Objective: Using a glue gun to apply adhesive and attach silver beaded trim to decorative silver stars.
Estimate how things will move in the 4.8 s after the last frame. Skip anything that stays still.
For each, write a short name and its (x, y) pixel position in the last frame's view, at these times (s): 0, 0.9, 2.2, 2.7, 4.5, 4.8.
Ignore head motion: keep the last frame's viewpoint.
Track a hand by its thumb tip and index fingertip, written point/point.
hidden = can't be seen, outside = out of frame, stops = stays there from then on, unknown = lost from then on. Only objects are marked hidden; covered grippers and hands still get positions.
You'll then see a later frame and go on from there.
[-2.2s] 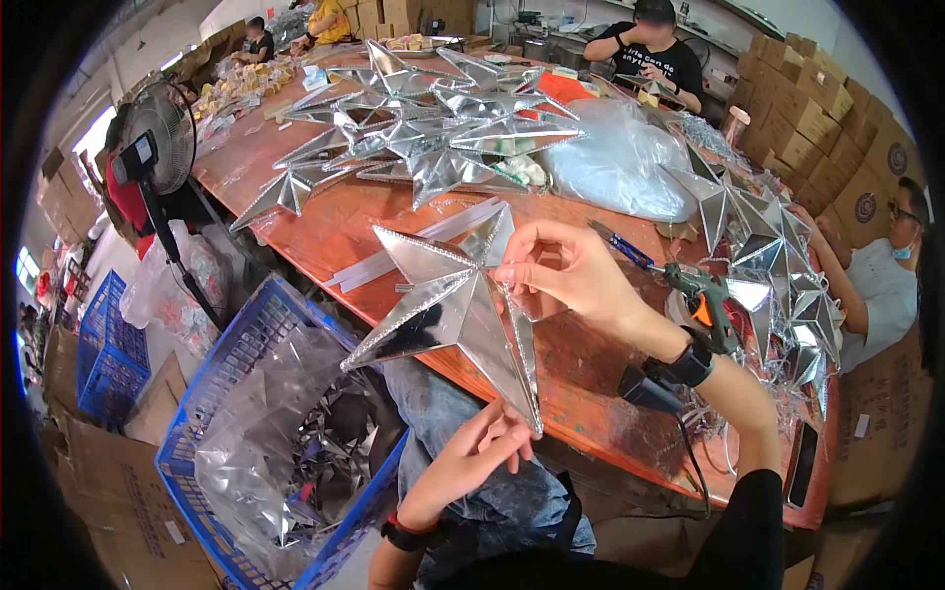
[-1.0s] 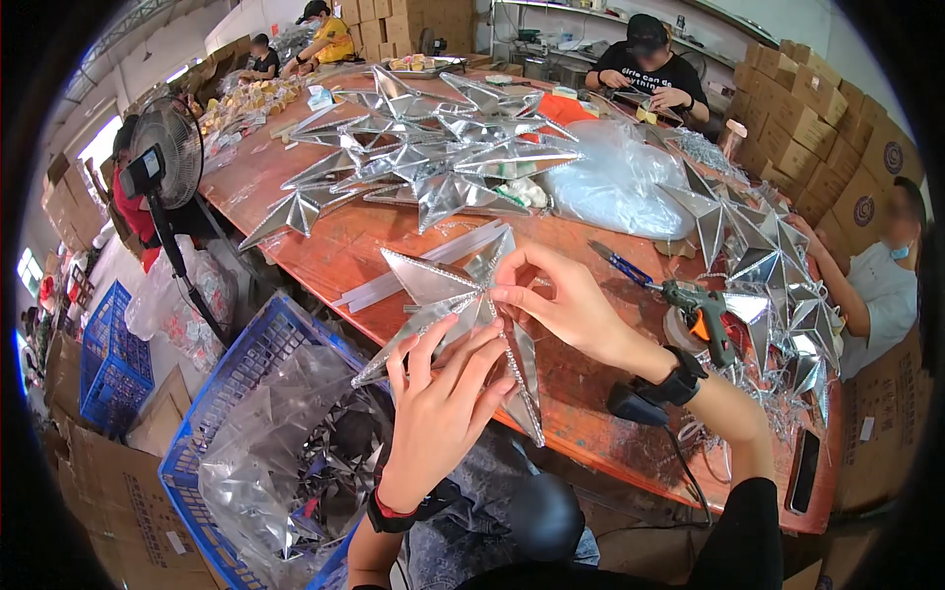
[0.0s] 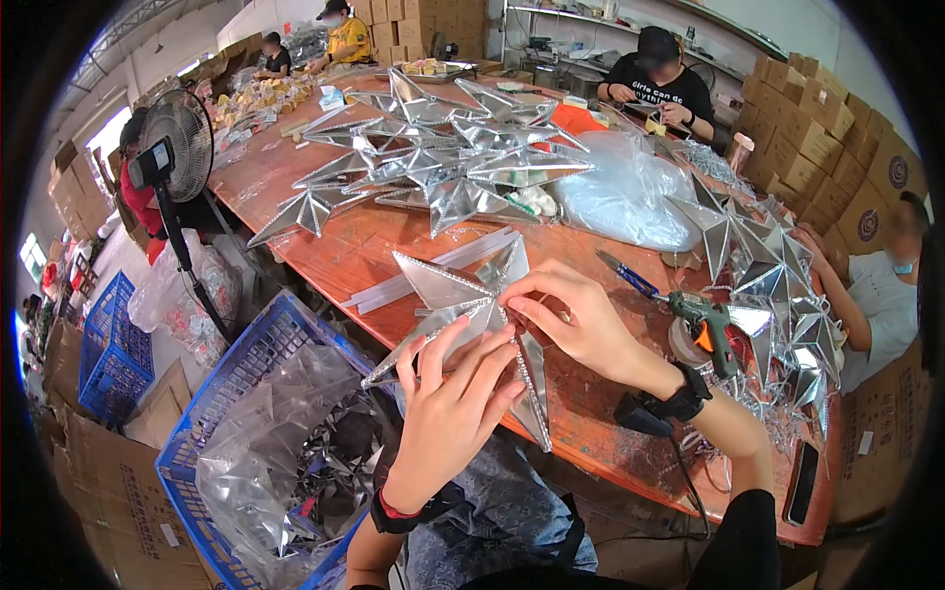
green and orange glue gun: (704, 317) (704, 317) (704, 317) (704, 317) (658, 434) (662, 431)
silver beaded trim strand: hidden hidden (568, 432) (568, 432) (540, 462) (540, 463)
left hand: (516, 388)/(508, 348) (462, 438)/(464, 422) (415, 371)/(392, 337) (463, 435)/(469, 420) (541, 480)/(548, 476) (541, 481)/(546, 475)
right hand: (522, 306)/(513, 298) (698, 343)/(686, 368) (654, 450)/(638, 445) (742, 334)/(732, 325) (655, 472)/(662, 438) (655, 472)/(663, 436)

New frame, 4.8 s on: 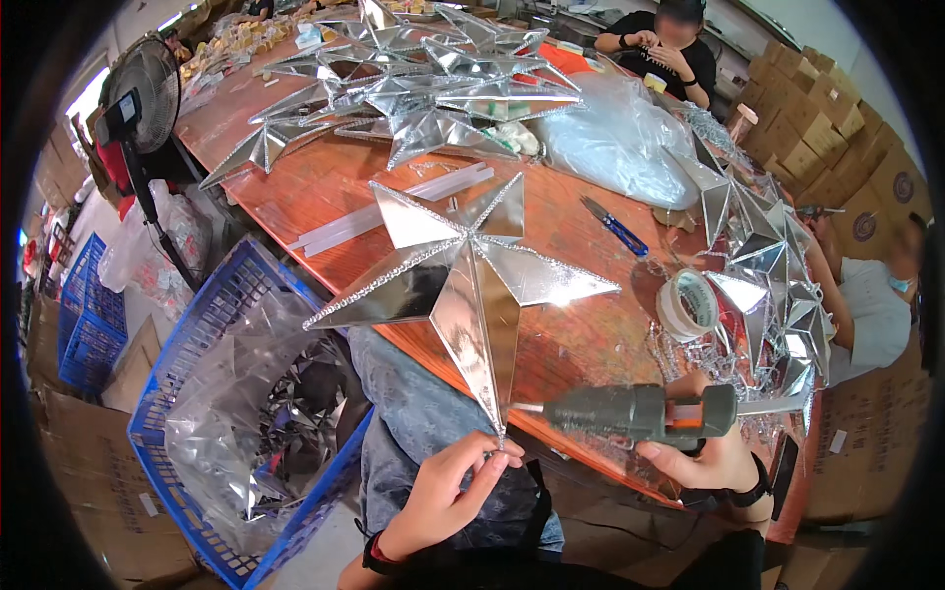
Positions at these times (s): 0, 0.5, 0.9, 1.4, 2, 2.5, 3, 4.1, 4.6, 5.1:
green and orange glue gun: (647, 414) (646, 329) (643, 325) (632, 261) (619, 247) (619, 256) (626, 296) (701, 287) stops
silver beaded trim strand: (502, 441) (503, 447) (508, 445) (507, 446) (508, 446) (508, 447) (509, 446) (499, 472) (506, 489) (550, 519)
left hand: (504, 459)/(510, 453) (497, 465)/(502, 463) (492, 461)/(499, 458) (491, 461)/(499, 458) (492, 462)/(498, 456) (494, 463)/(498, 455) (494, 463)/(498, 458) (519, 471)/(552, 484) (517, 484)/(521, 516) (481, 497)/(552, 481)
right hand: (637, 464)/(648, 421) (637, 376)/(637, 367) (629, 374)/(632, 363) (619, 312)/(625, 288) (615, 280)/(615, 298) (606, 305)/(617, 288) (621, 348)/(625, 317) (742, 348)/(733, 363) (580, 536)/(542, 515) outside

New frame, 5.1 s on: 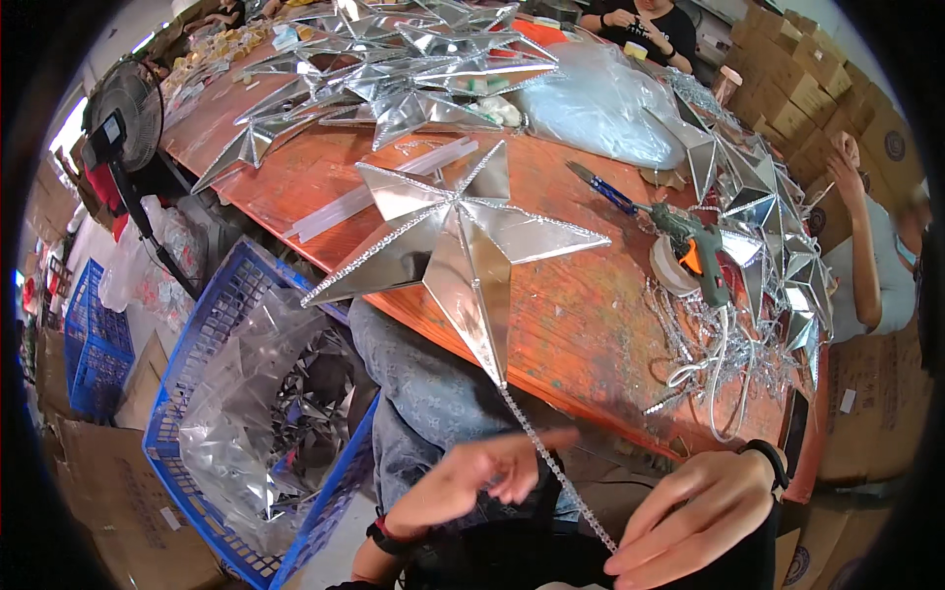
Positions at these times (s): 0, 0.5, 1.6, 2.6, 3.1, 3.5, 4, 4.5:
silver beaded trim strand: (558, 472) (545, 313) (488, 298) stops
left hand: (487, 456)/(561, 442) (477, 345)/(513, 365) (454, 295)/(453, 247) (475, 284)/(462, 234) (471, 269)/(452, 220) (467, 262)/(452, 215) (467, 260)/(452, 215) (468, 254)/(452, 217)
right hand: (663, 584)/(637, 579) (601, 225)/(623, 193) (469, 206)/(467, 197) (501, 204)/(482, 191) (505, 217)/(492, 201) (503, 217)/(494, 199) (512, 216)/(503, 195) (510, 224)/(490, 195)

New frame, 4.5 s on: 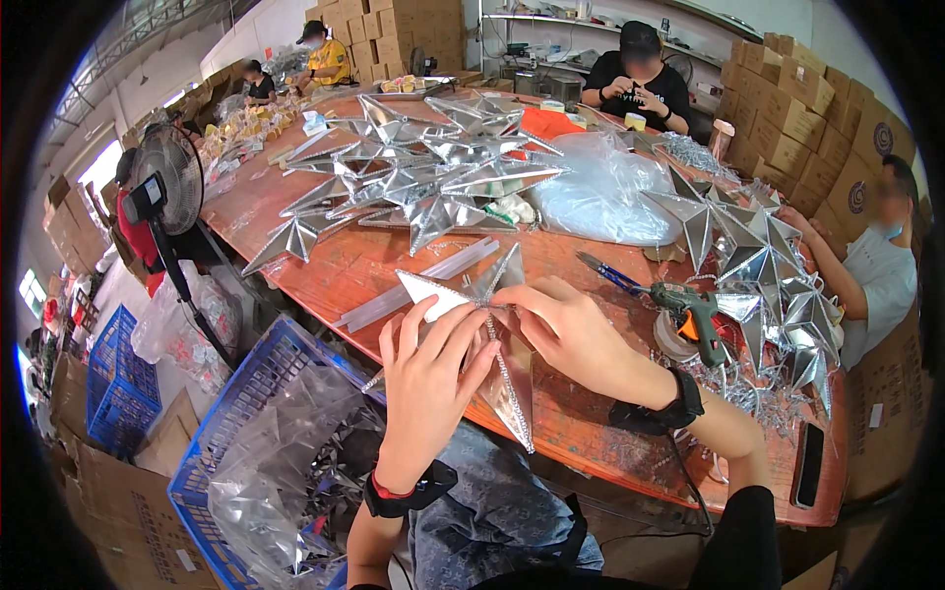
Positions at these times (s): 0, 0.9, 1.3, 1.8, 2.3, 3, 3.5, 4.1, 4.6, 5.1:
silver star with beaded trim: (486, 307) (481, 304) (487, 308) (474, 210) (404, 36) (501, 99) (492, 101) stops
silver beaded trim strand: (508, 381) (504, 377) (512, 378) (515, 305) hidden hidden hidden hidden hidden hidden
left hand: (492, 348)/(478, 318) (326, 410)/(321, 400) (317, 461)/(318, 453) (353, 450)/(352, 437) (338, 470)/(319, 454) (331, 480)/(322, 473) (342, 458)/(340, 452) (340, 465)/(336, 456) (346, 442)/(346, 435) (365, 436)/(369, 434)
right hand: (524, 321)/(507, 300) (560, 334)/(559, 279) (550, 356)/(536, 296) (575, 266)/(546, 172) (439, 76)/(457, 29) (529, 112)/(560, 94) (525, 121)/(549, 98) (530, 113)/(555, 102) (737, 113)/(744, 139) (807, 247)/(804, 259)

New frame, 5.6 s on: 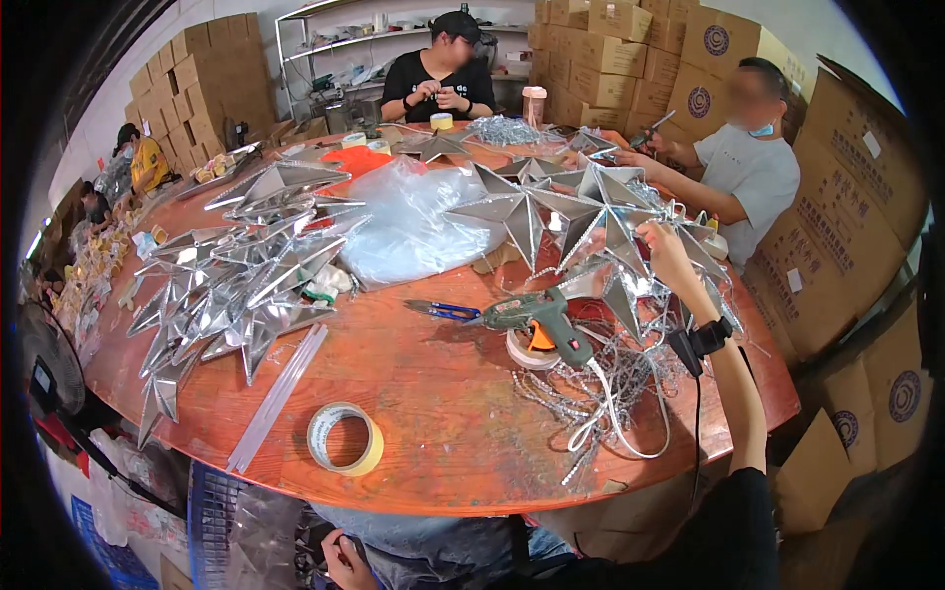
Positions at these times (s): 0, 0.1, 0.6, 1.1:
silver star with beaded trim: (607, 206) (607, 206) (606, 181) (552, 160)
right hand: (635, 238)/(643, 221) (619, 247)/(632, 222) (622, 226)/(647, 185) (595, 293)/(649, 180)

